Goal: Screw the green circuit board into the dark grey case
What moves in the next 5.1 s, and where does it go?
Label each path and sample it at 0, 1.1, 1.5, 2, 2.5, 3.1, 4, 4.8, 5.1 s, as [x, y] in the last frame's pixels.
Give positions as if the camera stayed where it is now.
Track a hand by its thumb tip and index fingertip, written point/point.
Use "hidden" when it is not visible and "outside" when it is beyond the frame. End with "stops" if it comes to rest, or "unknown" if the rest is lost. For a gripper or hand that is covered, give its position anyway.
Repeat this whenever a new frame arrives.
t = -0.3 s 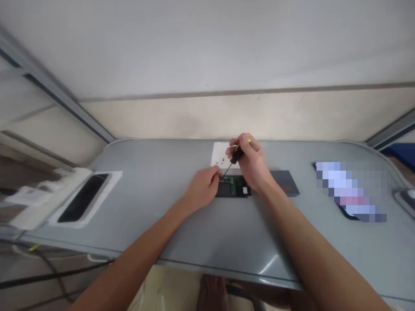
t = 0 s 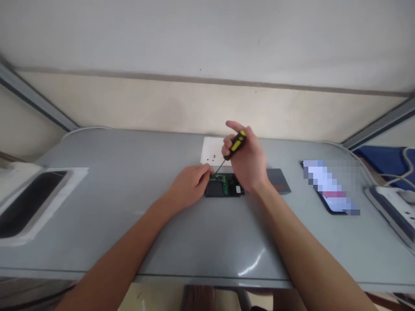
black and yellow screwdriver: [231, 149] [236, 154] [234, 154] [237, 155] [230, 158] [258, 166] [251, 190] [261, 148] [249, 152]
dark grey case base with green circuit board: [224, 185] [225, 184] [224, 184] [223, 185] [221, 185] [224, 185] [229, 186] [233, 185] [233, 180]
dark grey vented case cover: [278, 181] [278, 181] [278, 181] [278, 181] [278, 181] [262, 181] [238, 187] [232, 180] [231, 177]
left hand: [209, 173]/[214, 177] [207, 173]/[213, 177] [206, 173]/[212, 176] [207, 174]/[212, 178] [206, 174]/[211, 177] [215, 199]/[215, 167] [216, 199]/[214, 166] [221, 194]/[215, 177] [218, 183]/[216, 175]
right hand: [252, 122]/[230, 135] [235, 131]/[239, 144] [229, 134]/[242, 143] [241, 131]/[245, 144] [231, 139]/[232, 145] [248, 179]/[248, 164] [246, 202]/[237, 186] [298, 126]/[269, 141] [262, 142]/[251, 151]

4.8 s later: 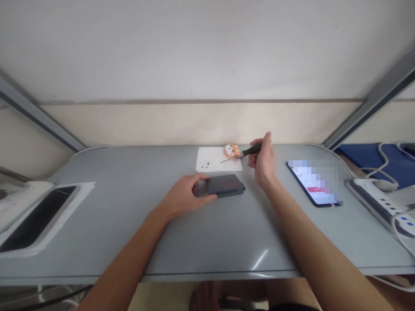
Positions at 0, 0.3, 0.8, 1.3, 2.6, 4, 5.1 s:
black and yellow screwdriver: [246, 152] [237, 157] [233, 158] [237, 165] [236, 165] [250, 157] [258, 165]
dark grey vented case cover: [226, 184] [225, 181] [220, 178] [221, 176] [221, 175] [221, 176] [225, 177]
left hand: [215, 196]/[210, 182] [211, 186]/[211, 180] [208, 183]/[206, 178] [209, 186]/[206, 171] [205, 183]/[204, 178] [204, 183]/[206, 183] [229, 181]/[233, 180]
right hand: [272, 131]/[253, 146] [246, 147]/[239, 156] [241, 149]/[235, 157] [247, 151]/[244, 158] [245, 154]/[241, 160] [268, 141]/[259, 153] [265, 149]/[266, 158]

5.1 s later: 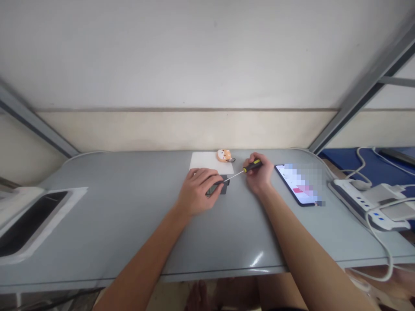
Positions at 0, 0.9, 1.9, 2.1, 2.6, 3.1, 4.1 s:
black and yellow screwdriver: [247, 168] [225, 167] [241, 160] [242, 161] [244, 165] [235, 165] [234, 165]
dark grey vented case cover: [217, 181] [212, 179] [219, 195] [219, 195] [219, 183] stops
left hand: [220, 183]/[223, 182] [179, 161]/[186, 162] [211, 178]/[211, 180] [215, 192]/[213, 170] [211, 181]/[212, 186] [198, 167]/[206, 169] [201, 172]/[205, 173]
right hand: [253, 153]/[254, 162] [232, 155]/[226, 165] [255, 148]/[249, 157] [255, 149]/[250, 157] [253, 149]/[251, 159] [245, 149]/[240, 161] [244, 149]/[239, 162]

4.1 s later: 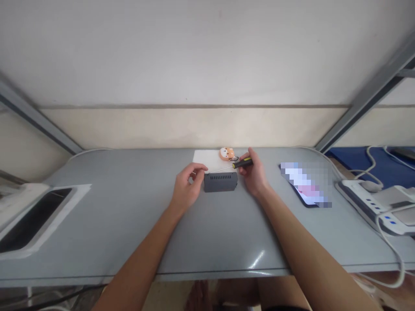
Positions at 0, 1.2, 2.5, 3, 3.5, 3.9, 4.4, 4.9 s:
black and yellow screwdriver: [237, 164] [235, 165] [226, 164] [219, 168] [242, 161] [247, 165] [247, 166] [253, 163]
dark grey case base with green circuit board: [220, 181] [221, 182] [218, 183] [218, 183] [209, 182] [209, 183] [210, 184] [213, 184]
dark grey vented case cover: [220, 181] [221, 182] [218, 183] [218, 183] [209, 182] [210, 183] [211, 184] [216, 184]
left hand: [203, 171]/[207, 172] [205, 171]/[208, 172] [190, 164]/[194, 164] [180, 162]/[187, 163] [195, 171]/[203, 171] [202, 176]/[208, 173] [216, 182]/[218, 178] [220, 185]/[222, 178]
right hand: [248, 147]/[243, 160] [246, 148]/[240, 161] [235, 153]/[228, 162] [226, 160]/[220, 167] [254, 149]/[250, 157] [254, 151]/[254, 159] [254, 152]/[253, 159] [261, 151]/[260, 158]

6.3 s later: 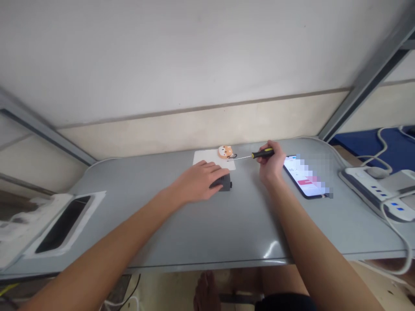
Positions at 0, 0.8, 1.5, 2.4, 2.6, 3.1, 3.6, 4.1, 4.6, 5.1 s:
black and yellow screwdriver: [256, 155] [251, 161] [239, 183] [228, 188] [228, 185] [246, 160] [227, 166] stops
left hand: [222, 185]/[229, 178] [205, 173]/[207, 177] [207, 172]/[209, 180] [210, 208]/[209, 200] [210, 205]/[209, 207] [204, 160]/[203, 165] [201, 167]/[204, 168] [206, 173]/[207, 172] [199, 165]/[202, 165] [201, 171]/[204, 170]
right hand: [269, 142]/[266, 149] [259, 137]/[255, 160] [236, 171]/[245, 189] [229, 170]/[229, 187] [231, 169]/[230, 184] [253, 147]/[247, 157] [234, 152]/[231, 164] [235, 152]/[230, 163] [239, 149]/[233, 161] [236, 151]/[230, 163]

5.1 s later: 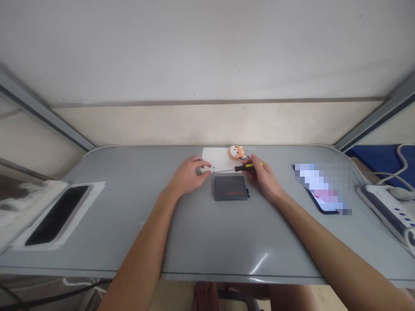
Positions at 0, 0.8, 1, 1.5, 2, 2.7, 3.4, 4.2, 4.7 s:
black and yellow screwdriver: [239, 168] [266, 165] [283, 174] [280, 177] [281, 176] [254, 185] stops
dark grey case base with green circuit board: [231, 188] [230, 189] [233, 188] [234, 187] [236, 188] [225, 188] [223, 186] [226, 187] [228, 188]
dark grey vented case cover: [231, 188] [230, 189] [234, 188] [235, 188] [237, 188] [245, 189] [247, 189] [250, 192] [249, 193]
left hand: [210, 171]/[213, 169] [221, 183]/[222, 167] [232, 204]/[238, 186] [236, 202]/[239, 186] [238, 201]/[240, 183] [219, 186]/[227, 175] [213, 182]/[222, 177] [230, 196]/[237, 184] [229, 198]/[231, 188]
right hand: [253, 154]/[243, 165] [283, 149]/[273, 160] [289, 153]/[283, 168] [295, 157]/[286, 171] [299, 158]/[288, 173] [263, 166]/[255, 183] [262, 164]/[255, 180] [263, 166]/[254, 181] [267, 166]/[255, 181]

